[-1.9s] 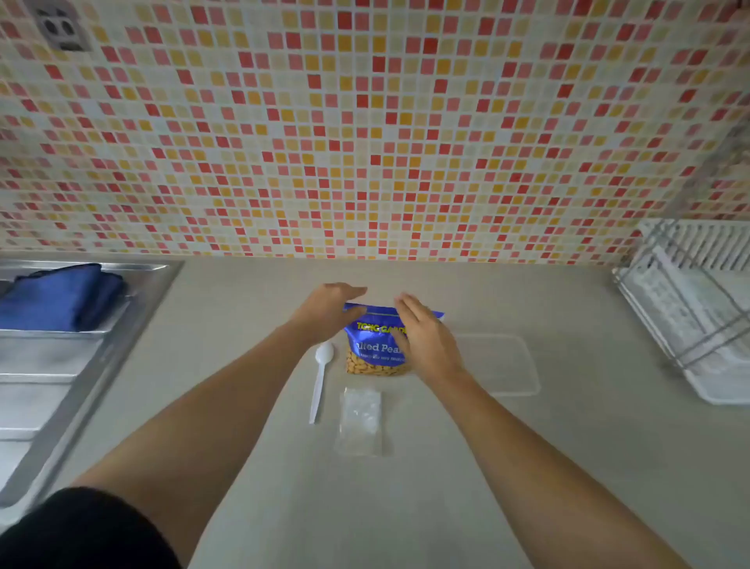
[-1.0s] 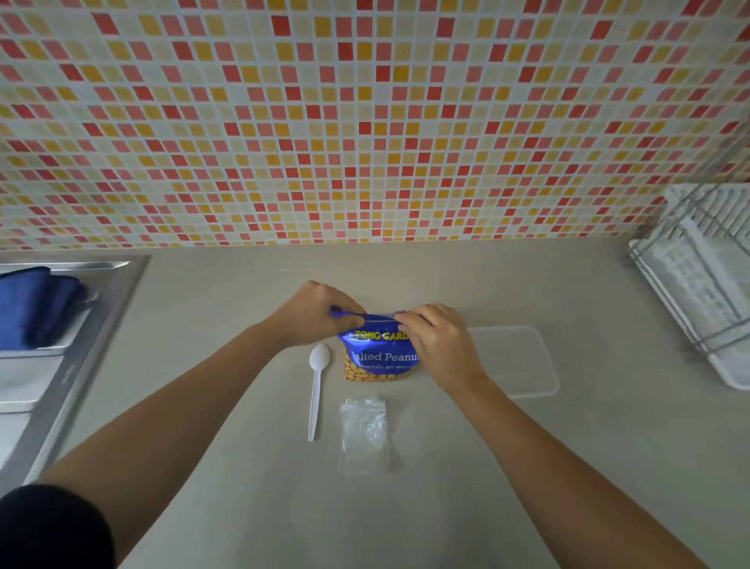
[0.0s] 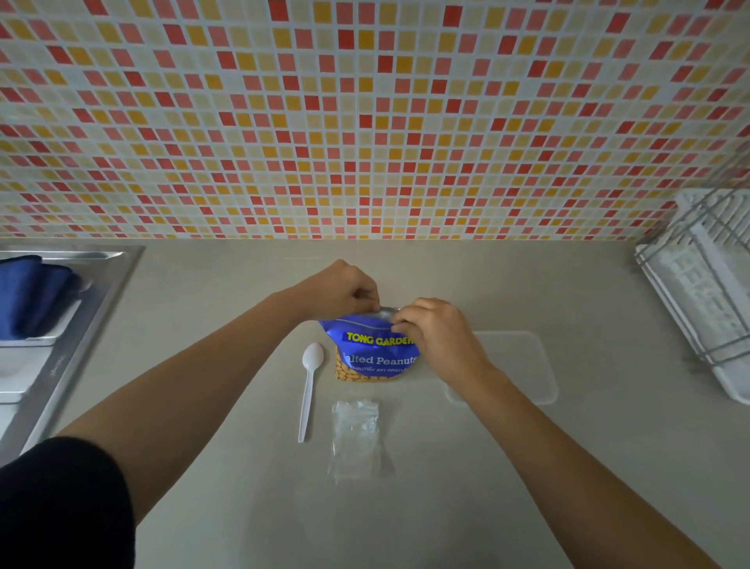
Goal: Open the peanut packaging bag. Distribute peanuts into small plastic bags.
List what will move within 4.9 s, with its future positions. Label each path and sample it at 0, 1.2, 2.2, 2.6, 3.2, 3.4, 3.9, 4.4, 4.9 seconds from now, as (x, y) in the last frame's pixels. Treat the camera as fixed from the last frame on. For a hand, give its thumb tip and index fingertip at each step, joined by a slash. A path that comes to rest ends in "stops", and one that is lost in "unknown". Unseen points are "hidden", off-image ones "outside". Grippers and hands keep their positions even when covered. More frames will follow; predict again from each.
white plastic spoon: (308, 387) (308, 387) (355, 264) (355, 305) stops
small clear zip bag: hidden hidden hidden hidden hidden (357, 439) (356, 443) (382, 418) (388, 417)
left hand: (374, 300)/(368, 304) (313, 371)/(297, 383) (330, 275)/(323, 268) (344, 277)/(347, 284) (341, 373)/(343, 370) (350, 416)/(352, 404) (352, 424)/(352, 424) (344, 408)/(348, 412) (346, 404)/(351, 411)
right hand: (397, 327)/(395, 331) (399, 342)/(406, 294) (397, 345)/(405, 299) (398, 342)/(404, 295) (411, 394)/(404, 370) (399, 427)/(396, 401) (394, 440)/(397, 400) (399, 435)/(415, 396) (422, 423)/(435, 393)

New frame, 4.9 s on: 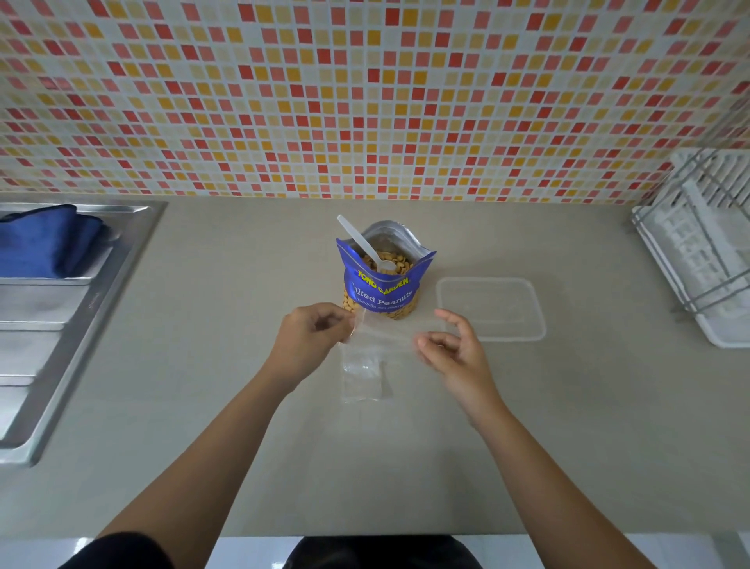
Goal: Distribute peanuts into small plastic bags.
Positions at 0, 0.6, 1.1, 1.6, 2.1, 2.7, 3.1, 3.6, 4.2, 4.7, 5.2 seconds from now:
white plastic spoon: (367, 246) (367, 246) (367, 246) (370, 249) (371, 256) (342, 225) (370, 188) (370, 251) (352, 244) (345, 204) (357, 235)
small clear zip bag: (388, 333) (392, 327) (396, 320) (422, 282) (429, 270) (419, 249) (404, 234) (430, 255) (433, 254) (408, 242) (417, 254)
left hand: (352, 322)/(356, 327) (356, 313)/(361, 316) (370, 299)/(372, 301) (354, 217)/(353, 238) (336, 226)/(346, 240) (294, 193)/(305, 202) (338, 135)/(343, 152) (356, 214)/(352, 235) (308, 212)/(320, 222) (306, 161)/(317, 174) (325, 193)/(332, 210)
right hand: (418, 341)/(431, 314) (385, 345)/(407, 291) (372, 337)/(385, 297) (396, 287)/(416, 257) (405, 275)/(422, 250) (396, 263)/(413, 231) (382, 236)/(404, 210) (409, 257)/(428, 233) (409, 259)/(431, 225) (384, 249)/(405, 217) (398, 240)/(426, 230)

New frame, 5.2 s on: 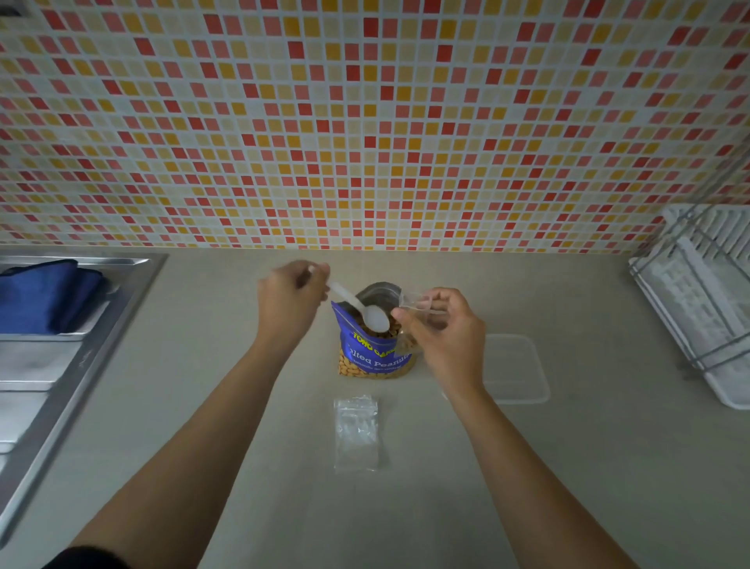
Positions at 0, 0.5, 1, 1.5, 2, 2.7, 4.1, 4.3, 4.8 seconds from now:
small clear zip bag: (412, 321) (450, 343) (537, 440) (534, 451) stops
small clear zip bag: hidden hidden hidden hidden (359, 421) (363, 434) (401, 419) (401, 418) (394, 412)
left hand: (320, 261)/(327, 276) (442, 367)/(438, 353) (531, 449)/(539, 458) (527, 455)/(521, 458) (417, 433)/(413, 432) (362, 433)/(354, 427) (363, 400)/(376, 389) (365, 407)/(378, 393) (357, 401)/(365, 396)
right hand: (392, 309)/(422, 296) (444, 323)/(468, 317) (554, 441)/(554, 431) (549, 446)/(548, 442) (440, 441)/(436, 421) (392, 465)/(405, 430) (425, 434)/(413, 413) (424, 430)/(412, 414) (426, 412)/(434, 372)

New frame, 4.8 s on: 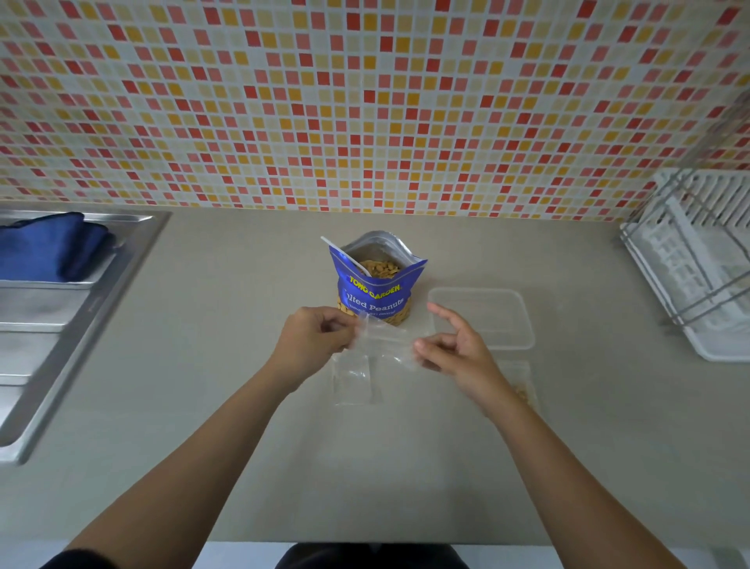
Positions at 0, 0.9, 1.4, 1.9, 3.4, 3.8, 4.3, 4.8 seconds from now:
white plastic spoon: (348, 258) (348, 258) (348, 258) (348, 258) (350, 253) (328, 226) (348, 194) (356, 251)
small clear zip bag: (387, 340) (388, 313) (391, 309) (405, 286) (433, 257) (406, 251) (390, 242) (411, 244)
left hand: (353, 333)/(360, 328) (359, 309)/(366, 308) (364, 307)/(370, 307) (351, 258)/(348, 263) (315, 229)/(324, 234) (285, 199)/(294, 203) (331, 157)/(337, 167) (350, 218)/(352, 225)
right hand: (417, 344)/(425, 308) (365, 336)/(385, 278) (364, 330)/(378, 285) (381, 298)/(395, 269) (405, 267)/(424, 243) (383, 266)/(403, 237) (368, 247)/(385, 225) (390, 244)/(409, 226)

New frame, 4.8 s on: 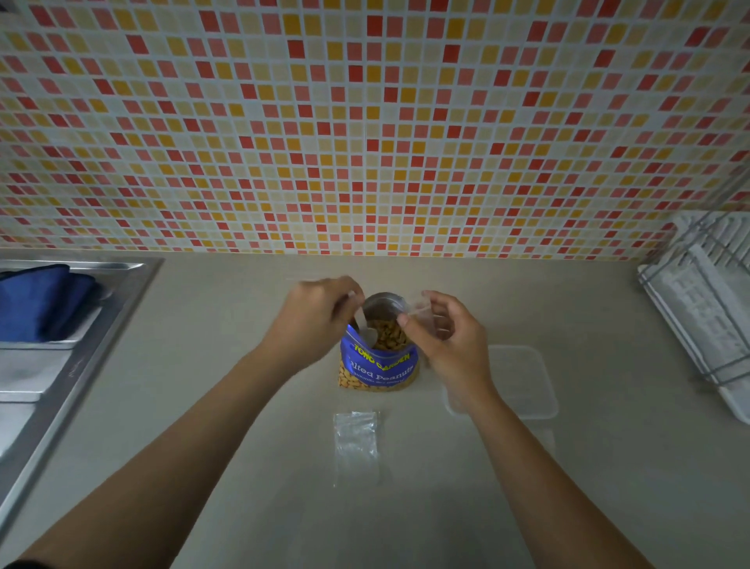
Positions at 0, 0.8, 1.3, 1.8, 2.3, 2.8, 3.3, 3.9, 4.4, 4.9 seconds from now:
white plastic spoon: (361, 320) (342, 310) (335, 280) (330, 265) (352, 318) stops
small clear zip bag: (423, 319) (431, 325) (409, 317) (416, 335) (438, 358) (464, 430) (484, 466) (488, 473) stops
small clear zip bag: hidden hidden hidden hidden hidden hidden hidden (361, 432) (366, 441) (360, 447)
left hand: (355, 290)/(356, 295) (301, 286)/(310, 291) (295, 247)/(306, 251) (295, 230)/(306, 236) (383, 359)/(382, 348) (463, 450)/(468, 452) (487, 483)/(483, 490) (373, 445)/(373, 433) (352, 436)/(349, 433) (349, 430)/(352, 435)
right hand: (399, 317)/(419, 294) (403, 331)/(420, 302) (385, 324)/(406, 289) (399, 319)/(423, 307) (428, 343)/(458, 342) (478, 420)/(477, 415) (502, 451)/(503, 448) (414, 460)/(414, 445) (364, 464)/(377, 431) (366, 460)/(369, 450)

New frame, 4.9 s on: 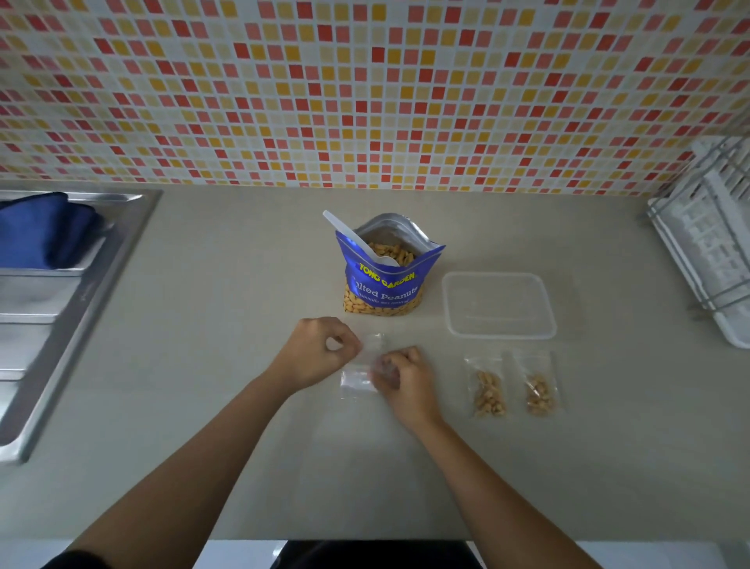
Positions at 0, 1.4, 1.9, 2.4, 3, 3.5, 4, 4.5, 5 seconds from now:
white plastic spoon: (359, 241) (359, 241) (359, 241) (373, 242) (359, 232) (369, 248) (350, 236) (361, 181) (367, 242)
small clear zip bag: (366, 359) (395, 297) (410, 289) (434, 262) (433, 260) (436, 259) (440, 246) (405, 221) (435, 236)
left hand: (355, 342)/(358, 347) (362, 285)/(369, 290) (378, 276)/(384, 284) (361, 205)/(358, 216) (344, 200)/(343, 217) (343, 214)/(352, 233) (301, 207)/(312, 217) (337, 128)/(340, 147) (364, 201)/(359, 214)
right hand: (371, 373)/(374, 364) (373, 327)/(393, 258) (378, 307)/(392, 264) (408, 271)/(427, 244) (409, 269)/(423, 244) (411, 266)/(425, 244) (411, 258)/(432, 222) (380, 232)/(403, 202) (407, 240)/(428, 217)

